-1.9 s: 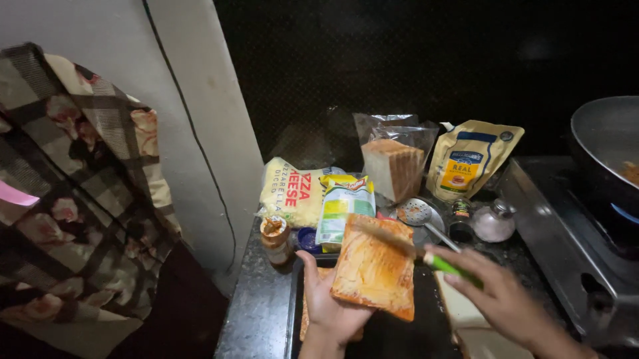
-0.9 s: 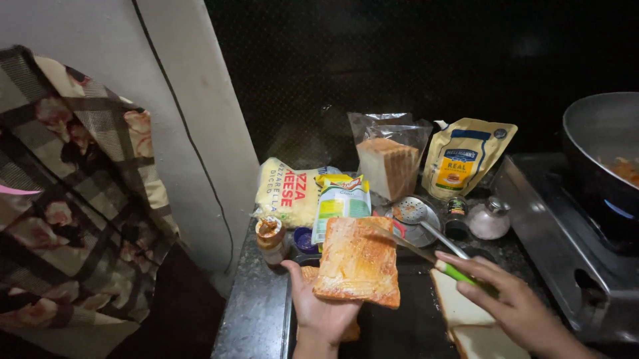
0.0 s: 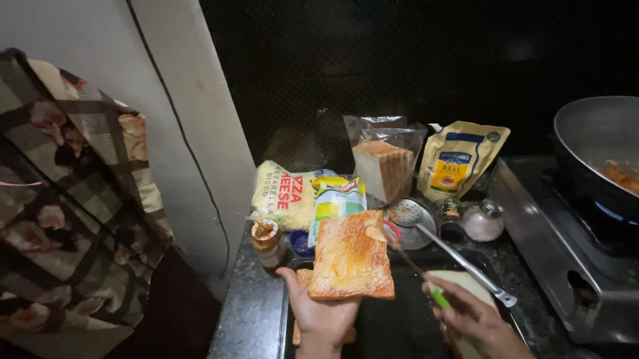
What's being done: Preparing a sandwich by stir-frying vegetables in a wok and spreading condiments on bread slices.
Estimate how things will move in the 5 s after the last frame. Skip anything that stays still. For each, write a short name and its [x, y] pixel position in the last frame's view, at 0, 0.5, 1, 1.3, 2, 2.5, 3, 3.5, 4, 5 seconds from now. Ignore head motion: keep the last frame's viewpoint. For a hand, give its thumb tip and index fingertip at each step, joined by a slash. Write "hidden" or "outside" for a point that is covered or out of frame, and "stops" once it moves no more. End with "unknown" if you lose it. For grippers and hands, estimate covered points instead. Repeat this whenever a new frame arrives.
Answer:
bread slice with orange spread: [351, 256] [359, 258] [362, 262] [370, 263] [370, 266] [373, 270] [373, 270] [349, 256] [345, 255] [360, 262]
green-handled knife: [419, 273] [425, 280] [426, 284] [428, 256] [430, 271] [425, 271] [419, 298] [427, 292] [411, 288] [445, 261]
left hand: [277, 270]/[338, 242] [279, 264]/[351, 236] [281, 265]/[355, 239] [287, 261]/[363, 238] [290, 262]/[364, 240] [293, 262]/[369, 244] [292, 260]/[368, 244] [275, 269]/[338, 238] [272, 273]/[325, 238] [279, 263]/[348, 238]
right hand: [448, 315]/[434, 284] [463, 301]/[446, 276] [465, 301]/[445, 276] [452, 280]/[436, 255] [464, 290]/[446, 265] [458, 286]/[439, 262] [460, 310]/[434, 287] [461, 324]/[439, 293] [436, 323]/[418, 285] [485, 303]/[455, 269]

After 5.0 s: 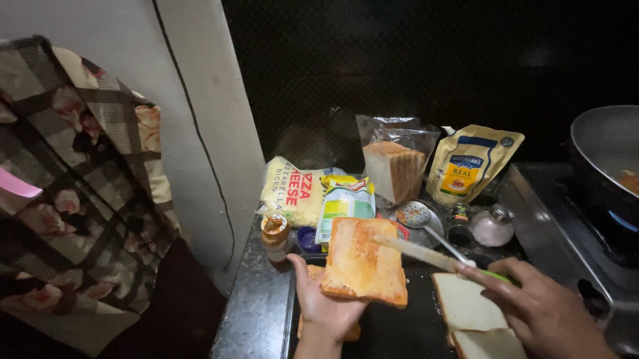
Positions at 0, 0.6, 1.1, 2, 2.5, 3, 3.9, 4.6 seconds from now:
bread slice with orange spread: [364, 261] [376, 271] [381, 274] [383, 274] [384, 276] [383, 276] [378, 270] [367, 262]
green-handled knife: [449, 264] [432, 274] [417, 285] [424, 253] [421, 271] [430, 251] [435, 273] [410, 312]
left hand: [284, 258]/[353, 237] [293, 254]/[374, 243] [298, 250]/[380, 243] [299, 251]/[381, 243] [301, 250]/[384, 243] [300, 251]/[383, 244] [296, 254]/[375, 240] [290, 261]/[360, 240]
right hand: [488, 308]/[458, 273] [477, 304]/[451, 270] [455, 312]/[434, 281] [448, 279]/[431, 250] [454, 286]/[434, 254] [460, 284]/[436, 247] [458, 303]/[438, 272] [443, 332]/[421, 298]

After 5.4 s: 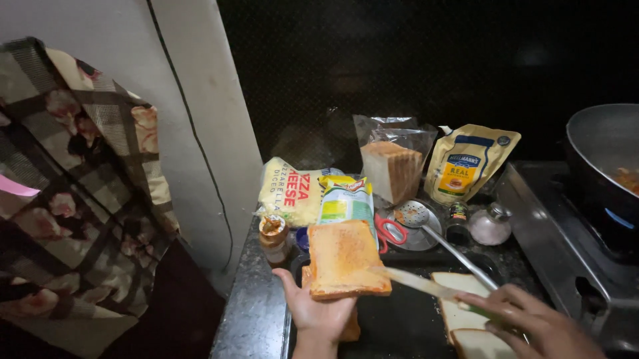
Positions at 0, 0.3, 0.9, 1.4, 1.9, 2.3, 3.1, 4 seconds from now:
bread slice with orange spread: [346, 260] [346, 259] [361, 270] [378, 281] [358, 271] [359, 274] [376, 277] [386, 304]
green-handled knife: [447, 294] [444, 308] [437, 289] [424, 286] [485, 291] [473, 298] [430, 289] [462, 276]
left hand: [271, 270]/[332, 241] [269, 271]/[328, 239] [282, 273]/[351, 249] [297, 276]/[376, 259] [279, 275]/[350, 250] [281, 276]/[355, 252] [297, 279]/[370, 254] [321, 290]/[379, 270]
right hand: [488, 336]/[463, 307] [497, 344]/[473, 317] [480, 322]/[458, 293] [452, 320]/[434, 282] [521, 333]/[503, 306] [514, 320]/[501, 313] [463, 332]/[447, 295] [485, 302]/[477, 280]

